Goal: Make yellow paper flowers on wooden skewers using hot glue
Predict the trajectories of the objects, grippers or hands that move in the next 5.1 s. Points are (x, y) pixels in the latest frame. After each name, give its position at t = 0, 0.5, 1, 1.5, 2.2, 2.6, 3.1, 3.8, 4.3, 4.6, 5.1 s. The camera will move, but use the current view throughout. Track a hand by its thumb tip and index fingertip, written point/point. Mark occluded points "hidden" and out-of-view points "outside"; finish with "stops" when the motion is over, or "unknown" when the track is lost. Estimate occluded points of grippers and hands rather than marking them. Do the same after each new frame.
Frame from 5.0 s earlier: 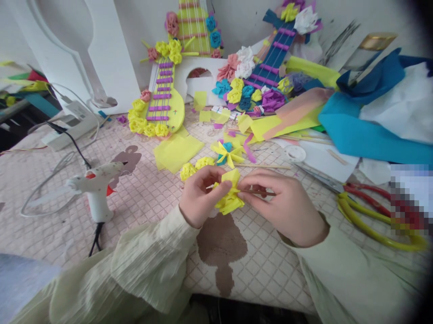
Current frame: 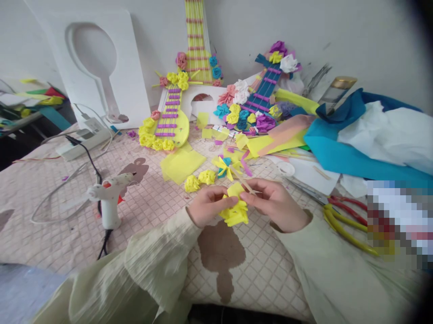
yellow paper flower with rolled petals: (235, 208) (229, 196) (229, 196) (227, 191) (236, 183) (241, 203) (246, 199) (240, 204) (234, 203) stops
wooden skewer: (252, 191) (253, 187) (251, 190) (251, 191) (260, 176) (260, 189) (266, 191) (262, 173) (257, 189) (257, 192) (253, 192)
left hand: (240, 199)/(235, 202) (232, 188)/(229, 189) (231, 186)/(226, 190) (226, 185)/(225, 186) (238, 200)/(231, 178) (239, 199)/(241, 191) (236, 194)/(240, 190) (244, 198)/(233, 197) (238, 198)/(234, 191) (236, 199)/(236, 189) (236, 195)/(237, 189)
right hand: (239, 195)/(236, 189) (240, 194)/(239, 191) (238, 199)/(236, 190) (235, 203)/(233, 188) (251, 178)/(245, 181) (245, 190)/(245, 193) (250, 183)/(249, 189) (260, 178)/(251, 183) (251, 191)/(246, 197) stops

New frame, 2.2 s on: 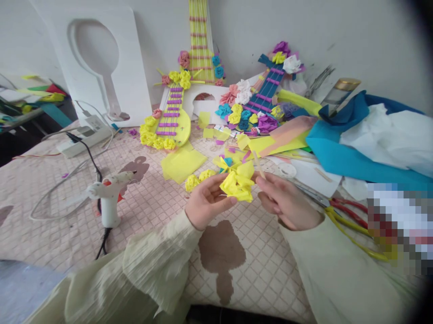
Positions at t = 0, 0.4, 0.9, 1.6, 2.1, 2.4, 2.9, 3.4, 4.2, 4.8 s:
yellow paper flower with rolled petals: (238, 184) (242, 204) (248, 201) (242, 205) (236, 204) (235, 205) (234, 207) stops
wooden skewer: (262, 177) (262, 191) (268, 193) (265, 174) (259, 191) (258, 193) (254, 193) (251, 193) (251, 197) (253, 199)
left hand: (239, 201)/(233, 178) (240, 200)/(242, 192) (238, 194)/(242, 191) (246, 199)/(234, 198) (239, 198)/(236, 191) (238, 200)/(237, 189) (237, 196)/(239, 190) (232, 189)/(237, 192) (238, 197)/(239, 194) (237, 202)/(242, 196)
right hand: (253, 179)/(247, 181) (247, 190)/(246, 194) (252, 184)/(251, 190) (263, 179)/(252, 183) (252, 192)/(248, 198) (250, 193)/(247, 195) (250, 193)/(246, 195) (247, 195)/(243, 197) (246, 199)/(238, 199) (244, 198)/(241, 204)

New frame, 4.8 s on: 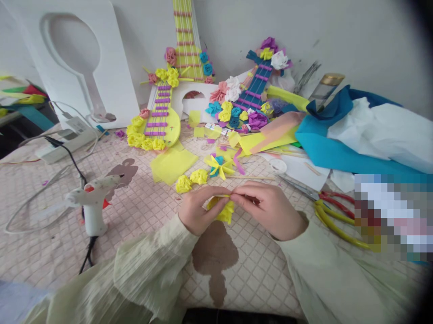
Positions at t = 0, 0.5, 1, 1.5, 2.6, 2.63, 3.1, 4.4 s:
left hand: (227, 201)/(232, 195) (225, 201)/(231, 195) (225, 201)/(230, 196) (225, 201)/(227, 196) (222, 193)/(225, 191) (224, 195)/(226, 192) (227, 203)/(230, 197) (224, 197)/(226, 194)

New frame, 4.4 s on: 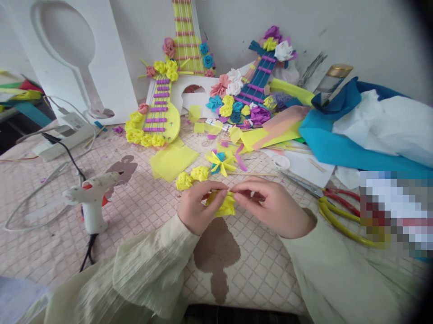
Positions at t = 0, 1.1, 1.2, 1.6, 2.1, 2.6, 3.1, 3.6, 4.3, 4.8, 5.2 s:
yellow paper flower with rolled petals: (224, 202) (225, 196) (225, 197) (222, 200) (218, 205) (215, 202) stops
white hot glue gun: (90, 195) (90, 195) (90, 195) (124, 229) (180, 283) (206, 261) (204, 255) (205, 253) (209, 255) (212, 256) (213, 257)
left hand: (225, 194)/(228, 191) (47, 285)/(93, 265) outside/(64, 271) unknown

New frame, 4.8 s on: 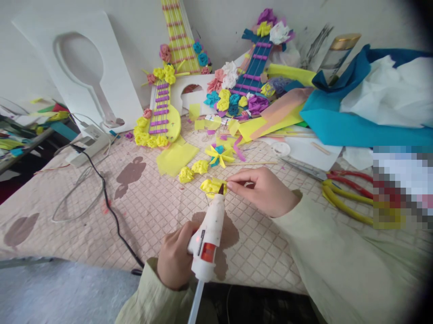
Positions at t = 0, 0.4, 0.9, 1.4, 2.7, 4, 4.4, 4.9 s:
white hot glue gun: (209, 237) (210, 237) (211, 238) (212, 238) (103, 191) stops
left hand: (208, 238)/(202, 236) (209, 239)/(202, 237) (210, 240)/(202, 237) (212, 241)/(202, 237) (106, 212)/(93, 206) (226, 189)/(223, 186) (225, 191)/(225, 182) (226, 194)/(226, 182)

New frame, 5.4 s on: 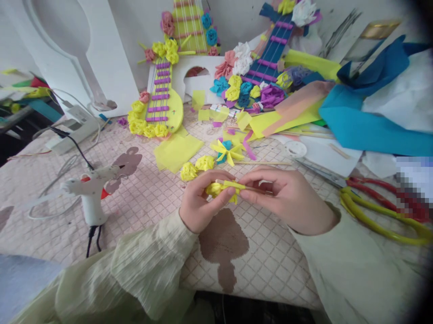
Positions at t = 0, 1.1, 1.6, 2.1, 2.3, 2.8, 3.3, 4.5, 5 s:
yellow paper flower with rolled petals: (224, 190) (223, 190) (224, 190) (223, 189) (222, 188) (206, 172) (225, 180) (227, 193) (227, 192)
wooden skewer: (256, 190) (251, 186) (252, 185) (253, 184) (252, 183) (259, 167) (297, 184) stops
left hand: (234, 191)/(236, 187) (236, 192)/(235, 182) (233, 192)/(234, 184) (233, 197)/(229, 178) (231, 194)/(228, 180) (209, 169)/(208, 162) (226, 184)/(227, 171) (240, 203)/(231, 189) (229, 179)/(225, 187)
right hand: (240, 193)/(237, 186) (246, 184)/(238, 181) (243, 184)/(237, 179) (245, 187)/(238, 184) (243, 186)/(239, 186) (258, 173)/(257, 173) (239, 190)/(230, 172) (235, 203)/(232, 190) (233, 199)/(239, 191)

